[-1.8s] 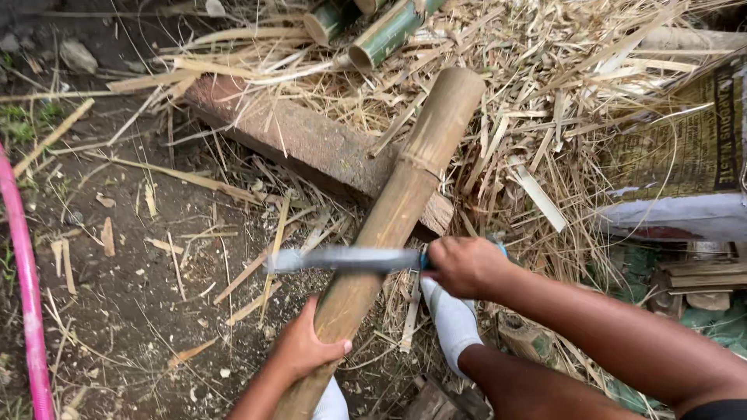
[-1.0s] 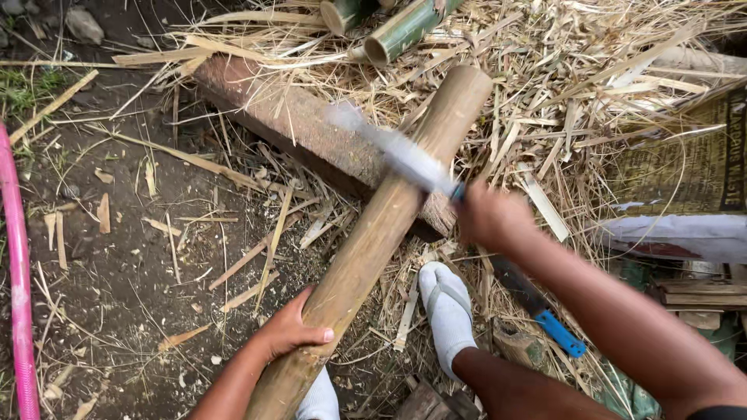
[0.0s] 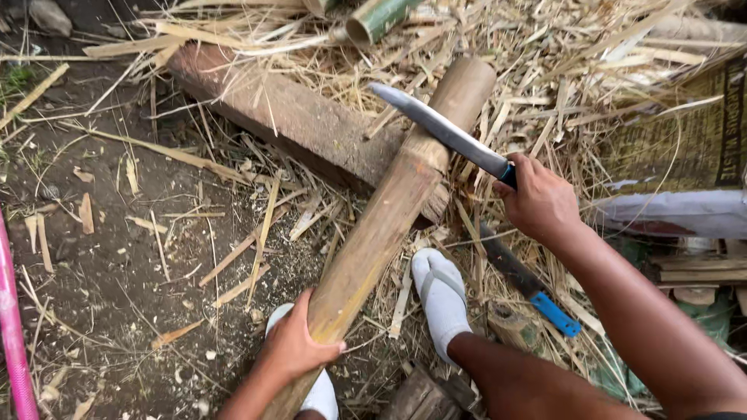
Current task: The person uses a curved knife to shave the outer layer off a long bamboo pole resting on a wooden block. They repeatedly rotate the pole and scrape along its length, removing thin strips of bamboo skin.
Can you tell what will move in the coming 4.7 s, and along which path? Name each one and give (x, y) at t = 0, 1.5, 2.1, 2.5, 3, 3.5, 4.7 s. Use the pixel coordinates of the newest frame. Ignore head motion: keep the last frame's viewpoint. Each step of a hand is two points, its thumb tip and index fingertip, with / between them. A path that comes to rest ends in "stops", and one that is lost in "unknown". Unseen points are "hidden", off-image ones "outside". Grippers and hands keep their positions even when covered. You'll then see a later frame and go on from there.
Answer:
curved knife with a dark, blue-banded handle: (455, 138) (379, 220) (397, 198) (450, 125) (386, 213) (373, 271) (484, 95)
tan bamboo pole with a dark green side: (379, 233) (377, 251) (380, 248) (385, 257) (384, 255) (385, 252) (373, 259)
left hand: (338, 353)/(307, 291) (321, 344)/(335, 300) (352, 345)/(320, 293) (357, 355)/(337, 310) (347, 344)/(342, 300) (330, 336)/(342, 298) (338, 347)/(335, 301)
right hand: (495, 182)/(515, 160) (440, 244)/(463, 243) (448, 244)/(471, 246) (483, 181)/(503, 189) (451, 234)/(472, 235) (453, 244)/(471, 243) (490, 161)/(506, 174)

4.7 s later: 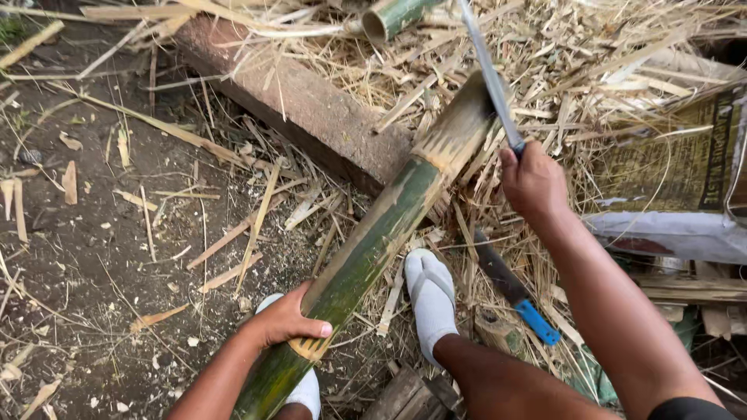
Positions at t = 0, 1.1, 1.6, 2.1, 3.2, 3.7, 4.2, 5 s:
curved knife with a dark, blue-banded handle: (497, 96) hidden hidden hidden (265, 179) (281, 137) (338, 149) (449, 156)
tan bamboo pole with a dark green side: (368, 249) (328, 317) (141, 399) outside hidden hidden hidden hidden
long yellow-brown bamboo pole: hidden hidden hidden hidden outside hidden hidden (320, 117)
left hand: (326, 334)/(324, 288) (389, 284)/(390, 286) (186, 419)/(195, 367) (248, 415)/(238, 336) outside outside unknown
right hand: (495, 162)/(509, 177) (453, 213)/(469, 212) (415, 251)/(421, 233) (350, 310)/(337, 279) (302, 286)/(296, 270) (351, 225)/(343, 201) (390, 233)/(398, 208) (457, 203)/(452, 210)

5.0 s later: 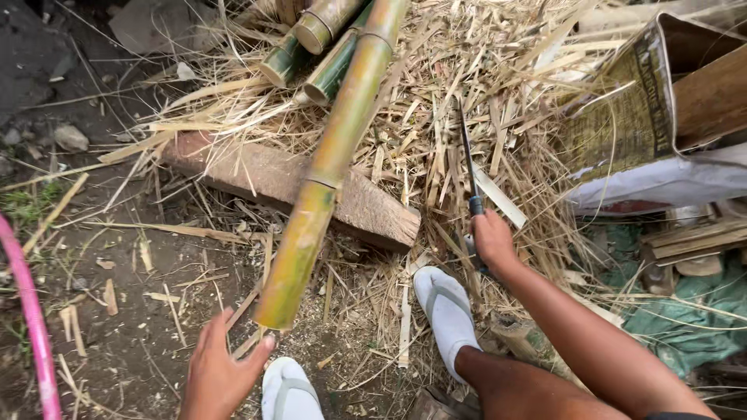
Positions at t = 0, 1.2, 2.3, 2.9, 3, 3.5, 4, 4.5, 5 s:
curved knife with a dark, blue-banded handle: (469, 169) (345, 300) (354, 274) (353, 296) (386, 211) (393, 198) (358, 279) (373, 230) (514, 91)
long yellow-brown bamboo pole: (338, 140) (434, 152) (430, 152) (431, 155) (425, 163) (436, 161) (440, 154) (431, 159) (428, 158)
left hand: (269, 340)/(230, 312) (350, 333)/(351, 321) (352, 320)/(354, 315) (347, 332)/(352, 314) (346, 334)/(352, 320) (362, 345)/(352, 316) (360, 342)/(345, 311) (359, 344)/(331, 306) (354, 346)/(336, 312)
right hand: (477, 215)/(475, 223) (433, 283)/(443, 285) (446, 247)/(462, 254) (433, 289)/(447, 277) (449, 258)/(467, 259) (455, 251)/(476, 250) (441, 277)/(459, 274) (445, 263)/(465, 263) (511, 166)/(527, 174)

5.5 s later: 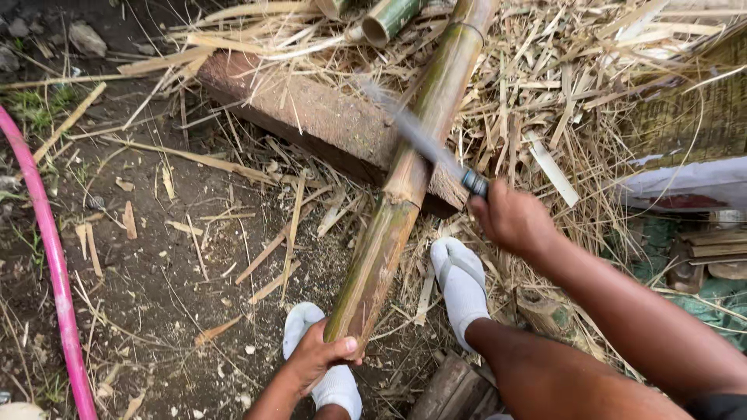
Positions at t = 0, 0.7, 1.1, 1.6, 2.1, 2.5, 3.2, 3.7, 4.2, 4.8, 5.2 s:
curved knife with a dark, blue-banded handle: (430, 146) (450, 153) (410, 172) (398, 205) (381, 248) (382, 245) (454, 141) (443, 144) (401, 230) (461, 132) (449, 159)
long yellow-brown bamboo pole: (418, 152) (436, 157) (435, 153) (440, 164) (436, 160) (437, 159) (438, 150) (443, 162) (443, 161) (438, 161) (433, 166)
left hand: (351, 342)/(361, 325) (386, 351)/(373, 307) (383, 347)/(377, 319) (377, 349)/(383, 320) (371, 341)/(380, 313) (362, 340)/(380, 317) (390, 342)/(354, 296) (393, 351)/(382, 309) (387, 352)/(389, 316) (369, 345)/(387, 324) (391, 355)/(378, 306)
right hand: (470, 216)/(483, 226) (498, 209)/(510, 189) (452, 227)/(476, 230) (456, 238)/(476, 232) (446, 245)/(472, 243) (450, 240)/(471, 244) (493, 186)/(512, 168) (472, 208)/(496, 211) (463, 245)/(488, 249) (490, 199)/(507, 205) (492, 211)/(512, 214)

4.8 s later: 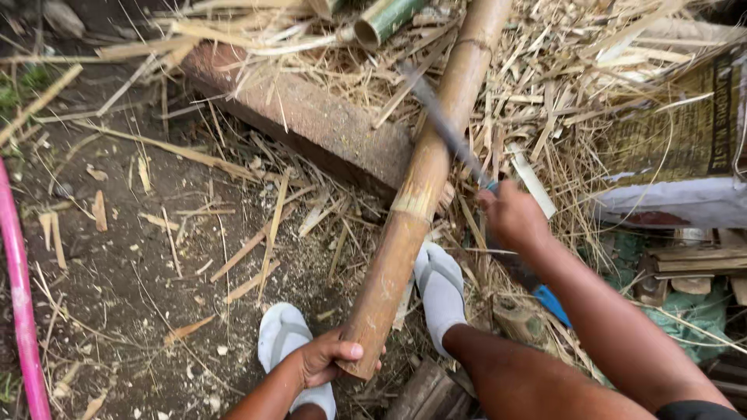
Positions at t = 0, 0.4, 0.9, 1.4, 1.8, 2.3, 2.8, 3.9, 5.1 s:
curved knife with a dark, blue-banded handle: (453, 138) (440, 164) (377, 281) (397, 222) (424, 173) (385, 229) (444, 135) (375, 283) (460, 161)
long yellow-brown bamboo pole: (430, 166) (424, 171) (431, 171) (434, 167) (438, 156) (427, 171) (429, 167) (430, 166) (398, 161)
left hand: (359, 349)/(377, 328) (381, 359)/(368, 309) (379, 359)/(378, 317) (376, 358)/(389, 323) (376, 352)/(381, 319) (383, 352)/(374, 312) (376, 353)/(380, 315) (384, 352)/(380, 306) (309, 343)/(285, 296)
right hand: (480, 204)/(497, 211) (482, 216)/(501, 219) (446, 281)/(462, 270) (449, 274)/(464, 264) (471, 217)/(494, 214) (446, 257)/(464, 253) (466, 209)/(487, 212) (443, 278)/(459, 270) (488, 208)/(503, 216)

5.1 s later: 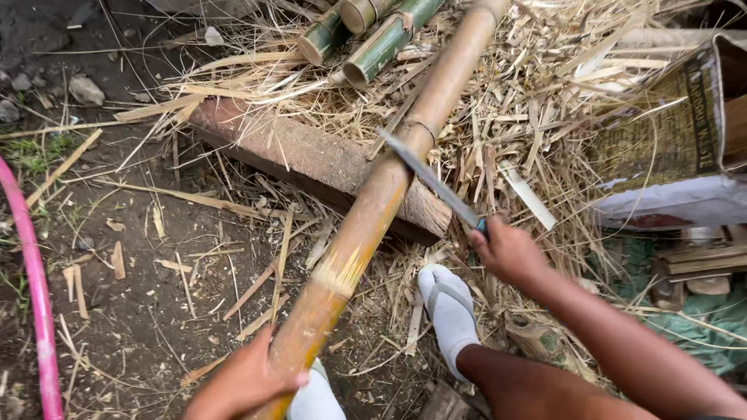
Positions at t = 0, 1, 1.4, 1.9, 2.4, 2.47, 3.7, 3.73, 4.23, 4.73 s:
curved knife with a dark, blue-banded handle: (441, 189) (359, 289) (368, 221) (455, 97) (383, 177) (355, 246) (377, 186) (412, 128) (355, 207) (481, 73)
long yellow-brown bamboo pole: (383, 192) (390, 206) (392, 197) (390, 199) (385, 203) (389, 201) (382, 193) (385, 191) (378, 191) (384, 193)
left hand: (305, 380)/(282, 333) (314, 398)/(281, 352) (315, 397)/(283, 349) (314, 388)/(282, 340) (310, 381)/(277, 342) (310, 377)/(278, 339) (309, 375)/(278, 337) (309, 376)/(278, 339) (312, 374)/(274, 345) (316, 376)/(279, 345)
right hand: (472, 232)/(488, 238) (418, 295)/(436, 288) (414, 262)/(433, 263) (465, 173)/(482, 185) (424, 232)/(439, 242) (410, 263)/(424, 263) (451, 204)/(467, 215) (468, 172)/(479, 183) (406, 249)/(411, 242) (479, 138)/(490, 143)

